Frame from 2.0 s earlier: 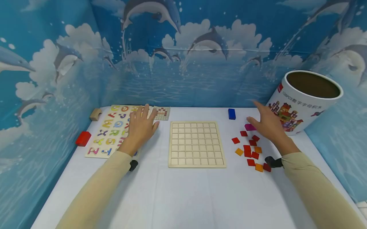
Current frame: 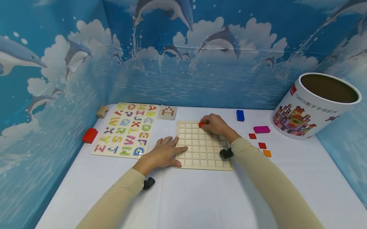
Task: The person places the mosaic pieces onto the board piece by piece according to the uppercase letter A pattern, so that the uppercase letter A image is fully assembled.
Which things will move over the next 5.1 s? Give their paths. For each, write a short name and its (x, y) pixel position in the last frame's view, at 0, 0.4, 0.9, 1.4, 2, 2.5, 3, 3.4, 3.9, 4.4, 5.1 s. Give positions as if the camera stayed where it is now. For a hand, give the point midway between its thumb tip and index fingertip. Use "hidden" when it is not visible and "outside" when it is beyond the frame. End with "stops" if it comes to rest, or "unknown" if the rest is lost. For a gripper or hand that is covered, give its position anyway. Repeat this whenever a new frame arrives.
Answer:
red square mosaic tile: (252, 136) (252, 136) (252, 136) (252, 136) (251, 135) (224, 128) (209, 131) stops
right hand: (206, 125) (214, 121) (256, 126) (258, 135) (258, 137) (231, 129) (215, 131) (215, 130) (263, 129) (262, 136) (248, 141)

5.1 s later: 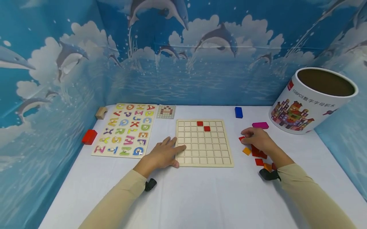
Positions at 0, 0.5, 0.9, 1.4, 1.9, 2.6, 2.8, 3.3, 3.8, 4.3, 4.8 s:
red square mosaic tile: (242, 139) (241, 139) (242, 138) (234, 128) (218, 129) (214, 134) stops
red square mosaic tile: (261, 142) (261, 142) (261, 142) (261, 142) (261, 142) (261, 142) (261, 142) (261, 142) (261, 141) (246, 138) (231, 135)
right hand: (247, 137) (245, 139) (245, 140) (238, 127) (224, 129) (221, 133) (235, 125) (267, 134) (263, 140) (262, 131) (236, 132)

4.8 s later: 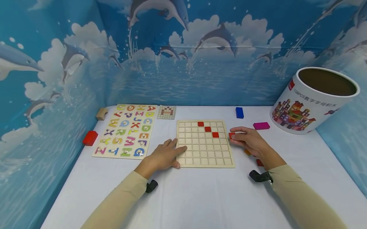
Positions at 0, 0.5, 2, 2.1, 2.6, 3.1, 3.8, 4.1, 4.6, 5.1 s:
red square mosaic tile: (232, 135) (219, 138) (217, 141) stops
red square mosaic tile: (278, 167) (278, 167) (278, 167) (278, 167) (285, 162) (263, 148) (220, 145) stops
right hand: (237, 132) (225, 137) (280, 164) (280, 166) (284, 160) (266, 146) (226, 145) (223, 146) (239, 142) (270, 153)

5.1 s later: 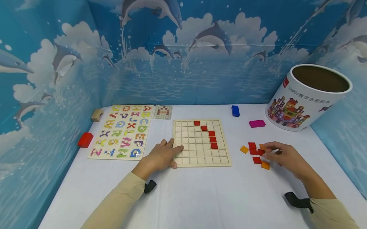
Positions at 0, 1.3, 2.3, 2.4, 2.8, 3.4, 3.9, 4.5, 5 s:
red square mosaic tile: (257, 160) (247, 144) (191, 128) stops
red square mosaic tile: (252, 145) (252, 145) (252, 145) (252, 145) (252, 145) (252, 145) (254, 139) (249, 125) (226, 121)
right hand: (266, 150) (248, 146) (196, 129) (197, 127) (231, 125) (256, 144) (257, 139) (253, 124) (232, 121)

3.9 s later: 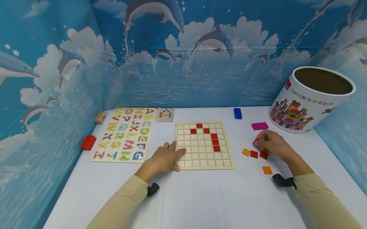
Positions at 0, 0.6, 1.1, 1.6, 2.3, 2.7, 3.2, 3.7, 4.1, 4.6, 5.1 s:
red square mosaic tile: (257, 141) (252, 128) (229, 123) (191, 133) (187, 137) stops
red square mosaic tile: (254, 155) (254, 155) (254, 155) (254, 155) (254, 155) (254, 155) (254, 155) (254, 153) (257, 151) (248, 134) (203, 136)
right hand: (260, 141) (256, 127) (234, 123) (196, 133) (203, 132) (247, 132) (260, 150) (258, 155) (259, 150) (252, 134) (209, 135)

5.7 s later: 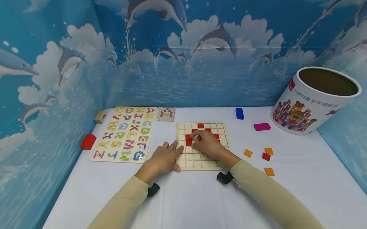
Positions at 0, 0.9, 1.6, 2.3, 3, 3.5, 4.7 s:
red square mosaic tile: (266, 156) (266, 156) (266, 157) (261, 141) (193, 147) (189, 149) (189, 149)
right hand: (198, 141) (269, 155) (271, 158) (264, 140) (199, 148) (203, 145) (272, 149)

